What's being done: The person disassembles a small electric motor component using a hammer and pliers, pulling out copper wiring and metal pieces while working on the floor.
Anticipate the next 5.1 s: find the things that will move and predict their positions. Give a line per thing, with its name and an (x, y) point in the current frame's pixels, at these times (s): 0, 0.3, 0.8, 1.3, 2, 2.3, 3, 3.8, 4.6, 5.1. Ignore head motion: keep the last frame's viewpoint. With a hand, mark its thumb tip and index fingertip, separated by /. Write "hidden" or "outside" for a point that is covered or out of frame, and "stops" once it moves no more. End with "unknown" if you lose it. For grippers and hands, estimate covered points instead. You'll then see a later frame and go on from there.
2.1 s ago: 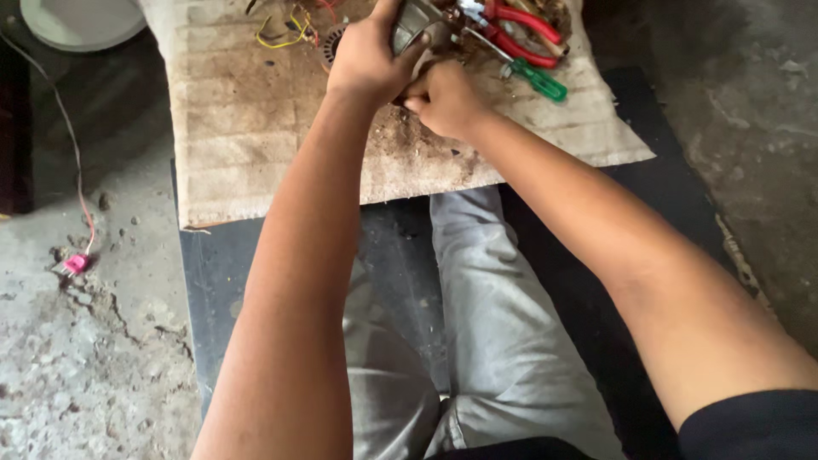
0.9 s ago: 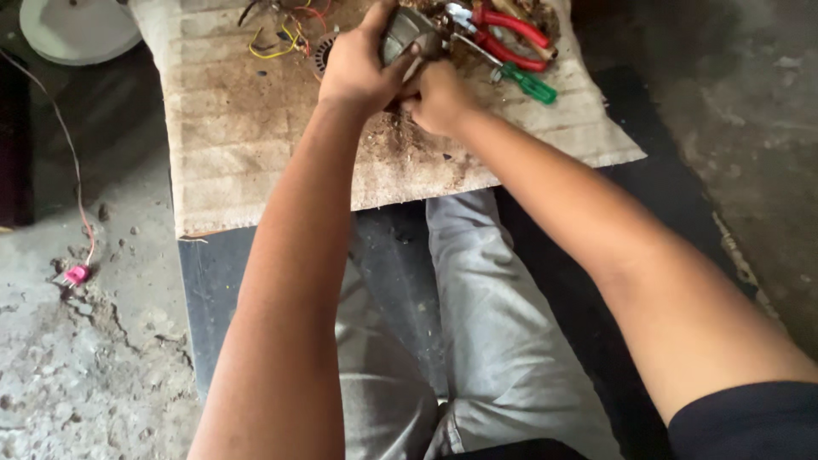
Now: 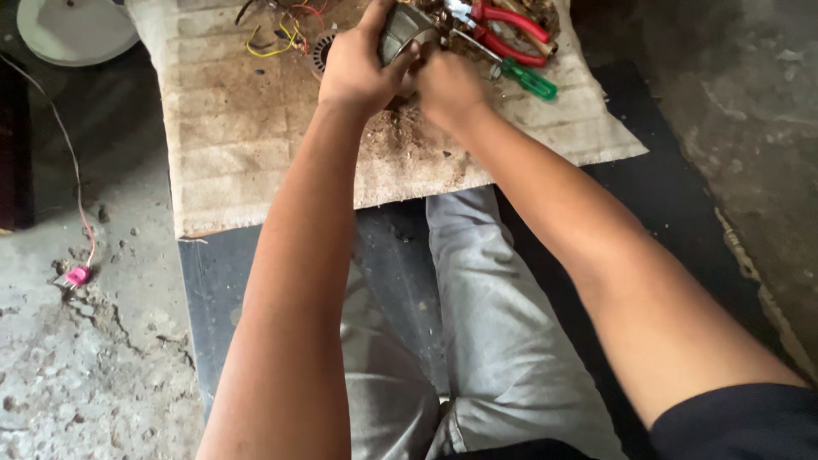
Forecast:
gray metal motor housing: (405, 41) (403, 39) (401, 44) (400, 48) (401, 43) (399, 45) (402, 42) (399, 39) (394, 48) (391, 51)
small metal wrench: hidden hidden hidden hidden hidden hidden hidden (451, 48) (442, 53) (436, 56)
left hand: (413, 52)/outside (411, 50)/outside (410, 47)/(390, 2) (408, 48)/(386, 8) (406, 46)/(386, 9) (406, 45)/(387, 9) (408, 43)/(387, 10) (393, 86)/(383, 43) (382, 81)/(353, 38) (400, 61)/(383, 25)
right hand: (420, 79)/(419, 87) (393, 101)/(385, 98) (448, 83)/(414, 68) (450, 85)/(448, 86) (416, 104)/(412, 103) (390, 122)/(380, 115) (409, 101)/(412, 105) (464, 59)/(456, 46) (467, 60)/(465, 46) (450, 75)/(445, 57)

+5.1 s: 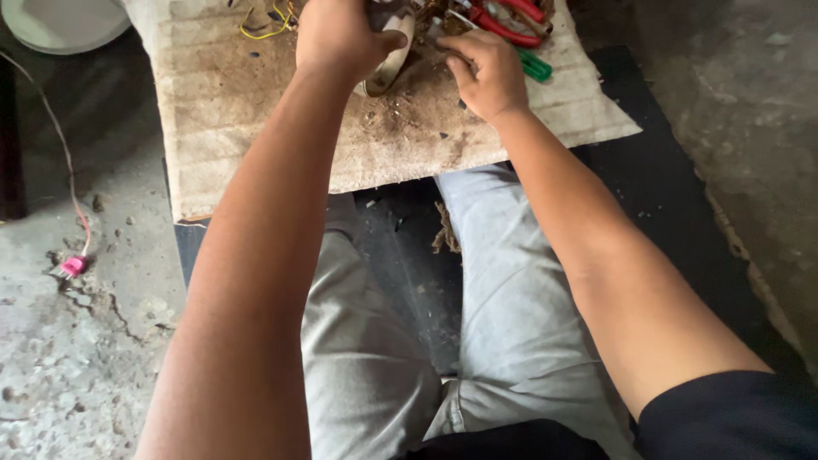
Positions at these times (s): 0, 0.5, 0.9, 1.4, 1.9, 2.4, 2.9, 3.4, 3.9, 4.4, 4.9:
gray metal motor housing: (389, 36) (391, 29) (396, 28) (395, 27) (398, 22) (405, 21) (408, 24) (415, 36) (421, 32) (414, 27) (407, 17)
left hand: (397, 46)/(380, 9) (370, 46)/(370, 7) (372, 37)/(377, 10) (367, 38)/(375, 9) (373, 34)/(374, 1) (386, 55)/(368, 21) (390, 55)/(376, 21) (395, 57)/(384, 43) (403, 72)/(385, 15) (387, 49)/(381, 16) (380, 50)/outside
right hand: (448, 60)/(443, 42) (421, 77)/(412, 61) (381, 91)/(369, 86) (387, 88)/(379, 84) (400, 84)/(406, 93) (404, 90)/(406, 84) (407, 88)/(404, 83) (409, 92)/(405, 84) (437, 82)/(433, 79) (431, 66)/(429, 53) (384, 85)/(383, 89)

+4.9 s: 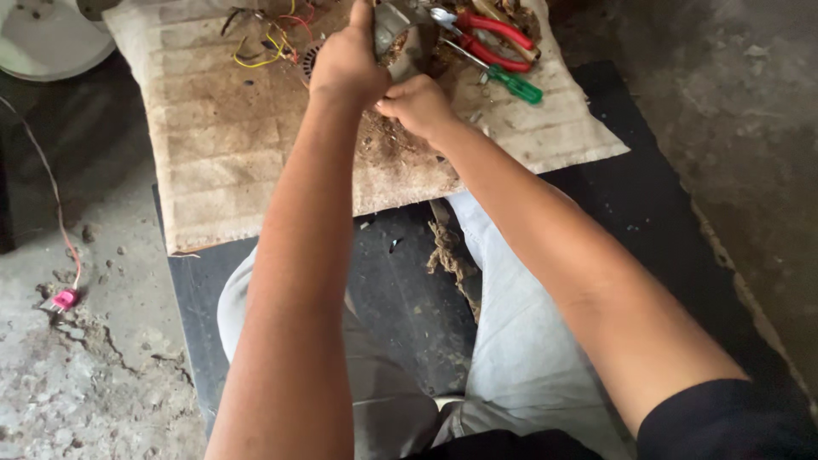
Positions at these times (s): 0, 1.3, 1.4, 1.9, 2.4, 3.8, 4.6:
right hand: (380, 105)/(379, 109) (398, 108)/(394, 114) (391, 107)/(378, 105) (428, 95)/(428, 88) (427, 104)/(409, 92) (427, 98)/(405, 86) (388, 114)/(367, 106)

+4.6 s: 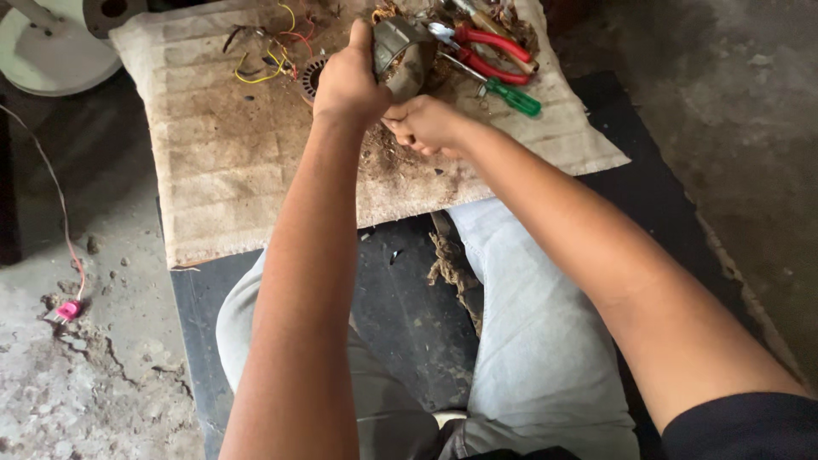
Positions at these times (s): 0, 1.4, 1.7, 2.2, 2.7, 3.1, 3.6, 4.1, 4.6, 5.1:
left hand: (375, 88)/(364, 34) (379, 86)/(363, 33) (377, 82)/(363, 26) (393, 76)/(364, 39) (382, 85)/(366, 37) stops
right hand: (389, 130)/(368, 123) (393, 127)/(378, 113) (400, 124)/(379, 117) (434, 108)/(436, 109) (414, 127)/(391, 116) (391, 127)/(376, 133) (447, 98)/(424, 91) (396, 133)/(378, 119) (442, 102)/(420, 101) (434, 95)/(426, 93)

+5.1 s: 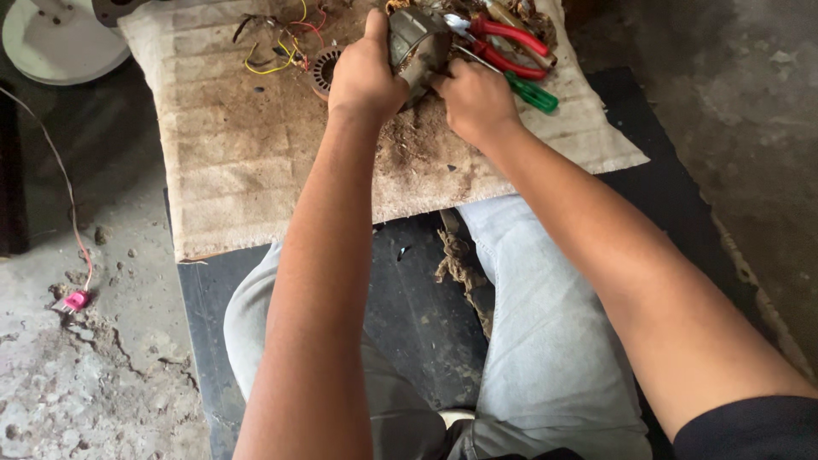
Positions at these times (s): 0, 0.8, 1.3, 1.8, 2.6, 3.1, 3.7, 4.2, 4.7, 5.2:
gray metal motor housing: (415, 50) (414, 51) (413, 45) (411, 50) (408, 52) (411, 51) (391, 66) (432, 87) (418, 100) (399, 95)
small metal wrench: hidden hidden hidden hidden hidden hidden (471, 43) (468, 49) (466, 50) (460, 64)
left hand: (391, 79)/(380, 30) (398, 77)/(377, 30) (405, 62)/(378, 23) (394, 80)/(378, 31) (385, 84)/(369, 21) (388, 82)/(376, 29) (385, 115)/(354, 56) (392, 125)/(406, 101) (383, 133)/(404, 93) (414, 123)/(403, 50)
right hand: (447, 89)/(439, 86) (447, 96)/(431, 93) (425, 114)/(419, 112) (407, 119)/(402, 123) (439, 108)/(420, 105) (413, 116)/(405, 120) (489, 58)/(485, 52) (479, 60)/(476, 53) (478, 62)/(475, 53) (470, 69)/(465, 61)

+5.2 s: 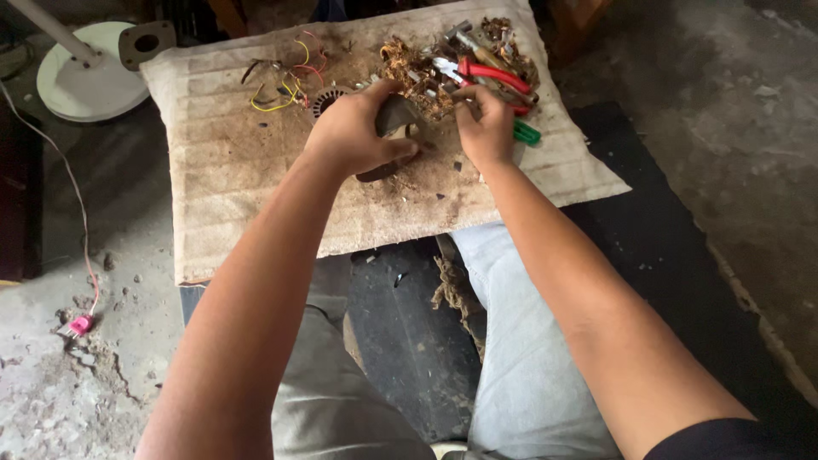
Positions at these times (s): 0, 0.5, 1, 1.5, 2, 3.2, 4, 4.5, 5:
gray metal motor housing: (392, 128) (385, 128) (379, 111) (390, 104) (394, 99) (402, 93) (402, 93) (406, 103) (421, 101)
small metal wrench: (451, 100) (449, 98) (444, 104) (438, 121) (430, 123) (405, 132) (403, 136) (439, 86) (455, 74)
left hand: (406, 153)/(396, 89) (369, 156)/(352, 99) (388, 122)/(364, 90) (413, 94)/(374, 86) (408, 92)/(375, 85) (387, 104)/(376, 76) (390, 105)/(377, 75) (417, 91)/(373, 40) (454, 87)/(411, 30)
right hand: (460, 105)/(456, 97) (456, 107)/(452, 98) (454, 113)/(449, 104) (445, 124)/(440, 120) (438, 127)/(432, 118) (407, 135)/(411, 136) (408, 139)/(415, 143) (459, 94)/(448, 96) (470, 88)/(461, 87)

